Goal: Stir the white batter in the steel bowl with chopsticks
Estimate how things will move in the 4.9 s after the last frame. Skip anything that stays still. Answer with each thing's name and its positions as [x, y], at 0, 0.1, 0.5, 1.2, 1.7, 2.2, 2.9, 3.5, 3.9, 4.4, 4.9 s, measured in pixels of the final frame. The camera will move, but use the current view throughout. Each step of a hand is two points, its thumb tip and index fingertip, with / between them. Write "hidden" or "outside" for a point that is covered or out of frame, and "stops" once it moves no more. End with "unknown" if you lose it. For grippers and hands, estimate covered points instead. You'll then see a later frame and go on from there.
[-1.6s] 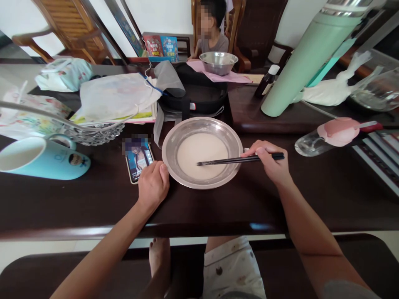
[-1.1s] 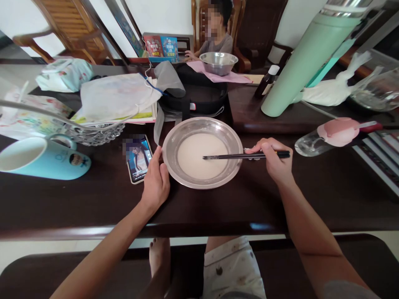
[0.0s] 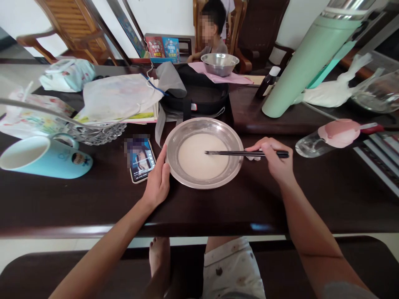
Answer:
pair of black chopsticks: [247, 154] [248, 158] [247, 160] [248, 155] [244, 161] [234, 160] [236, 161] [241, 153] [241, 154] [248, 156] [246, 161]
right hand: [260, 145]/[247, 152] [261, 145]/[248, 153] [266, 145]/[250, 151] [262, 144]/[247, 152] [259, 148]/[245, 156] [251, 154]/[240, 159] [253, 152]/[241, 159] [254, 149]/[243, 154] [255, 149]/[243, 155] [262, 146]/[248, 154] [261, 147]/[246, 157]

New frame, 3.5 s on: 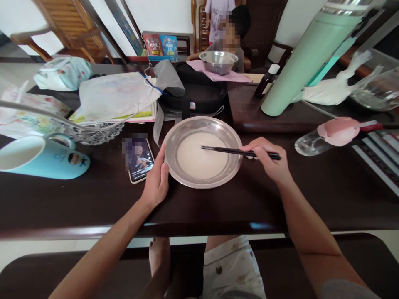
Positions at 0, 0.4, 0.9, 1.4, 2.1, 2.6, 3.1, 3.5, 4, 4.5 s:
pair of black chopsticks: [241, 152] [240, 153] [247, 155] [245, 160] [245, 155] [246, 156] [241, 157] [238, 158] [236, 157] [232, 157]
left hand: [167, 164]/[164, 144] [167, 164]/[164, 144] [167, 164]/[164, 144] [167, 164]/[164, 144] [166, 163]/[164, 143] [167, 163]/[163, 143] [166, 163]/[163, 143] [165, 163]/[163, 144] [166, 163]/[162, 143] [161, 145]/[169, 137]
right hand: [254, 148]/[242, 153] [254, 148]/[242, 154] [261, 144]/[247, 153] [260, 146]/[246, 156] [257, 145]/[244, 154] [259, 145]/[245, 154] [254, 146]/[243, 154] [253, 146]/[242, 156] [247, 152]/[238, 160] [246, 151]/[238, 160]

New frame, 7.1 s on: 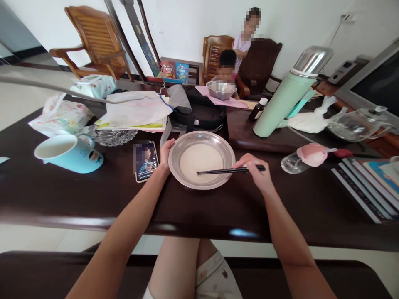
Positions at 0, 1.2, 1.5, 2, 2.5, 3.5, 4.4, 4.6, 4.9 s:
pair of black chopsticks: [231, 170] [237, 164] [227, 164] [233, 162] [236, 164] [227, 170] [226, 169] [236, 163] [225, 167]
right hand: [245, 161]/[234, 166] [250, 156]/[238, 162] [237, 164]/[230, 166] [244, 159]/[236, 162] [248, 157]/[237, 163] [239, 162]/[230, 168] [237, 164]/[229, 169] [246, 157]/[237, 162] [236, 165]/[229, 169]

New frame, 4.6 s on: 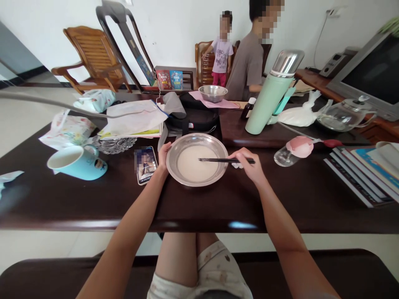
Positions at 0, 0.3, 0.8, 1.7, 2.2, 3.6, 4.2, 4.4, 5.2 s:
pair of black chopsticks: [227, 160] [217, 165] [220, 163] [222, 161] [227, 162] [222, 167] [224, 161] [221, 167] [220, 166]
right hand: [235, 154]/[228, 159] [226, 162]/[221, 167] [228, 160]/[222, 164] [230, 159]/[224, 162] [237, 154]/[228, 161] [231, 158]/[224, 165] [232, 157]/[225, 162] [231, 158]/[224, 166] [230, 159]/[222, 165]

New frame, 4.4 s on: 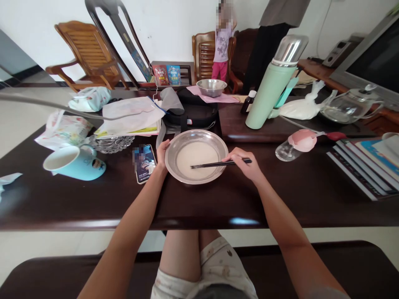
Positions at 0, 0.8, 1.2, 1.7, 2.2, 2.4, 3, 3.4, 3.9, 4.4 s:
pair of black chopsticks: [221, 164] [220, 162] [220, 162] [219, 158] [227, 159] [219, 163] [228, 159] [225, 158] [228, 159] [230, 161]
right hand: [231, 155]/[224, 163] [230, 156]/[223, 162] [230, 156]/[222, 162] [226, 158]/[221, 161] [235, 151]/[227, 158] [228, 157]/[221, 163] [234, 152]/[226, 159] [232, 153]/[224, 160] [237, 150]/[227, 159] [239, 149]/[229, 159]

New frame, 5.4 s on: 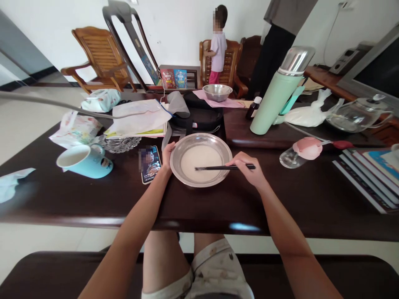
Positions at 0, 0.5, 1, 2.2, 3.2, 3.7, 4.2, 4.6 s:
pair of black chopsticks: [225, 168] [220, 167] [219, 166] [226, 169] [234, 166] [215, 159] [213, 166] [234, 161]
right hand: [234, 160]/[226, 166] [229, 164]/[223, 169] [226, 165]/[221, 169] [235, 160]/[226, 169] [243, 154]/[237, 164] [220, 153]/[218, 161] [217, 162]/[212, 170] [245, 147]/[243, 157]

